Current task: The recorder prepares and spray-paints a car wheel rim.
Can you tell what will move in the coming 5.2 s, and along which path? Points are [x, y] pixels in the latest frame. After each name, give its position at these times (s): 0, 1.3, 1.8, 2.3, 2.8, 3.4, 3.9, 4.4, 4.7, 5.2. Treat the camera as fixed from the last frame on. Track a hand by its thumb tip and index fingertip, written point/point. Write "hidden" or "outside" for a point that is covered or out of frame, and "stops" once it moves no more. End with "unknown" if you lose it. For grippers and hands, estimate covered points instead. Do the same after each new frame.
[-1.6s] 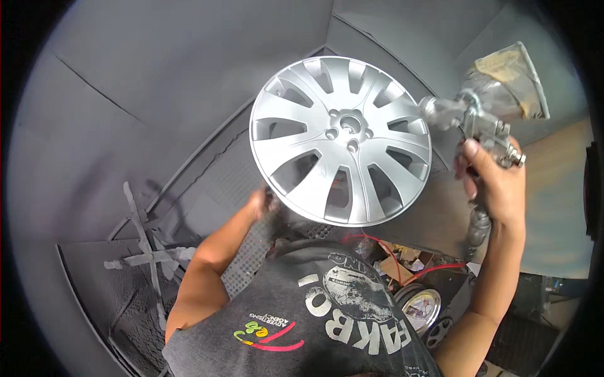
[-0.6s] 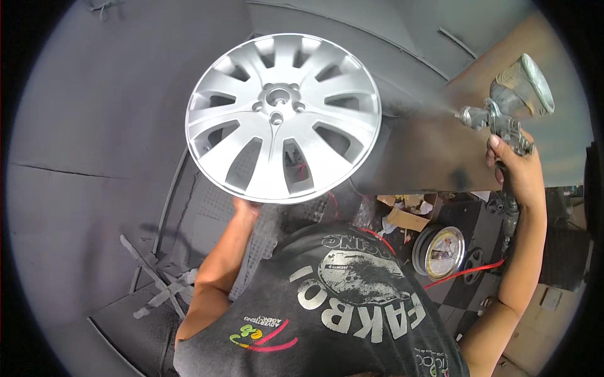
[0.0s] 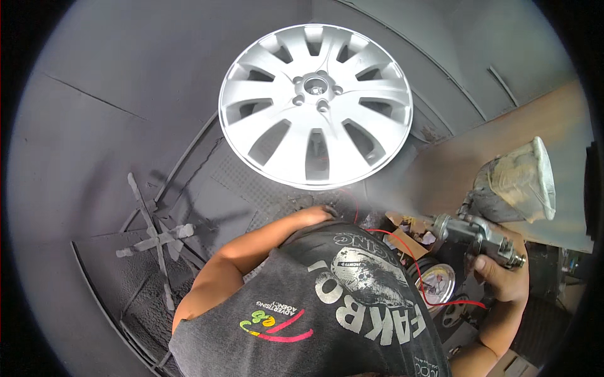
silver alloy wheel rim: [316, 92] [324, 91] [326, 92] [321, 95] [326, 95] [332, 98] [330, 92] stops
metal paint spray gun with cup: [481, 224] [531, 215] [522, 213] [524, 202] [446, 184] [527, 178] [534, 175] [534, 187] [533, 182] [532, 192]
left hand: [334, 219]/[337, 219] [314, 196]/[316, 189] [311, 194]/[314, 189] [307, 197]/[311, 191] [305, 197]/[303, 189] [313, 195]/[315, 188] [307, 173]/[312, 173] [268, 150]/[278, 146] [299, 172]/[311, 174] [270, 138]/[280, 133]
right hand: [477, 261]/[473, 223] [515, 242]/[522, 219] [507, 241]/[518, 213] [505, 231]/[513, 201] [432, 231]/[431, 188] [513, 196]/[507, 190] [524, 186]/[520, 184] [523, 203]/[523, 184] [520, 201]/[518, 178] [521, 208]/[522, 185]

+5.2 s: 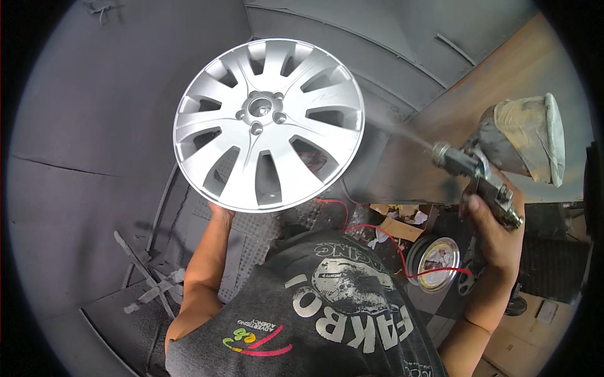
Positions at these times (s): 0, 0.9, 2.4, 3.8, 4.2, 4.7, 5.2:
silver alloy wheel rim: [262, 113] [264, 113] [282, 109] [246, 120] [254, 119] [265, 114] [265, 111]
metal paint spray gun with cup: [488, 168] [485, 165] [491, 167] [287, 120] [307, 27] [340, 34] [333, 21]
left hand: [218, 177]/[227, 169] [212, 177]/[221, 166] [289, 199]/[293, 192] [290, 206]/[296, 197] [283, 205]/[289, 199] [237, 201]/[246, 194] [291, 217]/[296, 208]
right hand: [471, 195]/[474, 160] [470, 192]/[469, 160] [495, 195]/[481, 169] [290, 171]/[290, 140] [304, 60]/[312, 57] [334, 65]/[342, 65] [324, 53]/[315, 31]

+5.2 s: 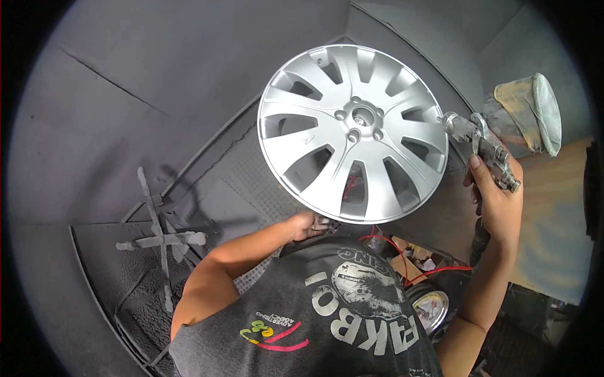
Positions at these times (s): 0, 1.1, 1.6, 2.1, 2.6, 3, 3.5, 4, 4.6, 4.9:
silver alloy wheel rim: [361, 122] [357, 119] [355, 118] [331, 97] stops
metal paint spray gun with cup: [491, 141] [493, 146] [498, 141] [463, 201] [370, 260] [441, 262] [399, 278] [365, 281] [377, 288] [439, 274]
left hand: [318, 218]/[326, 213] [299, 196]/[306, 194] [328, 204]/[331, 206] [278, 145]/[284, 150] [316, 215]/[323, 217] [287, 177]/[290, 175] [279, 160]/[285, 159] [276, 152]/[284, 151] [293, 176]/[300, 177] [297, 191]/[303, 190]
right hand: [472, 158]/[474, 132] [472, 163]/[473, 137] [476, 156]/[477, 133] [447, 204]/[450, 207] [339, 276]/[362, 256] [413, 272]/[426, 265] [370, 290]/[401, 264] [336, 293]/[361, 270] [345, 304]/[374, 283] [410, 280]/[420, 280]

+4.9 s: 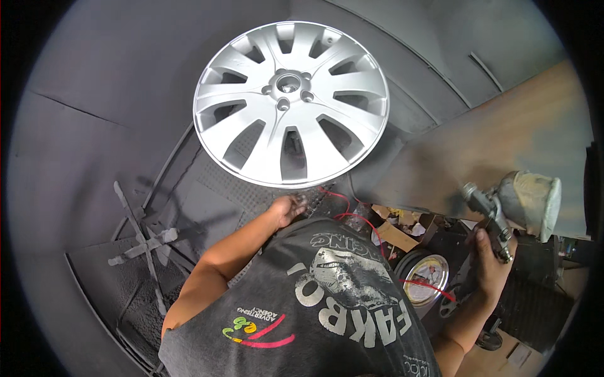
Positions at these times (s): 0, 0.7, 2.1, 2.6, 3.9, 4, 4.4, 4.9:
silver alloy wheel rim: [289, 90] [300, 87] [313, 96] [319, 100] [310, 94] [315, 91] [310, 89] [306, 86]
metal paint spray gun with cup: [496, 213] [494, 221] [425, 199] [483, 133] [454, 237] [387, 272] [463, 255] [432, 273]
left hand: [298, 201]/[302, 195] [264, 165]/[271, 165] [299, 198]/[302, 190] [264, 184]/[269, 177] [266, 166]/[271, 168] [281, 171]/[284, 170] [291, 208]/[300, 203] [255, 173]/[257, 166]
right hand: [480, 231]/[481, 225] [476, 245]/[481, 220] [415, 237]/[413, 199] [467, 152]/[464, 155] [436, 248]/[440, 243] [358, 289]/[378, 258] [428, 274]/[445, 259] [403, 287]/[417, 271]

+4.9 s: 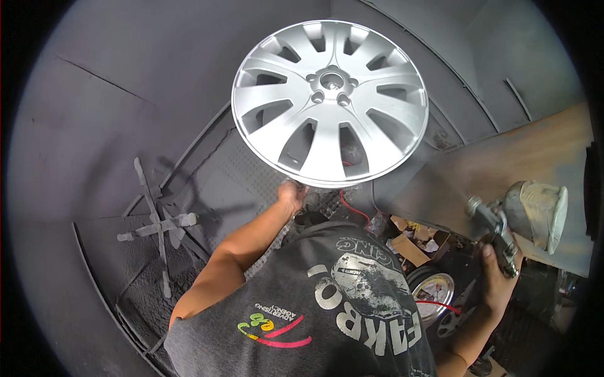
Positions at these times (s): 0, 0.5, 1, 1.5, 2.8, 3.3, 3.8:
silver alloy wheel rim: [331, 88] [330, 89] [328, 94] [348, 101] [353, 114] stops
metal paint spray gun with cup: [503, 229] [500, 237] [507, 229] [438, 223] [498, 260] [429, 336] [246, 374]
left hand: [295, 182]/[296, 175] [295, 185]/[296, 178] [291, 189]/[292, 180] [302, 197]/[305, 189] [319, 297]/[315, 290] [309, 353]/[304, 348] outside
right hand: [487, 246]/[489, 232] [481, 260]/[486, 238] [487, 246]/[489, 243] [425, 258]/[424, 220] [485, 278]/[488, 254] [403, 338]/[406, 328] [247, 376]/[247, 374]

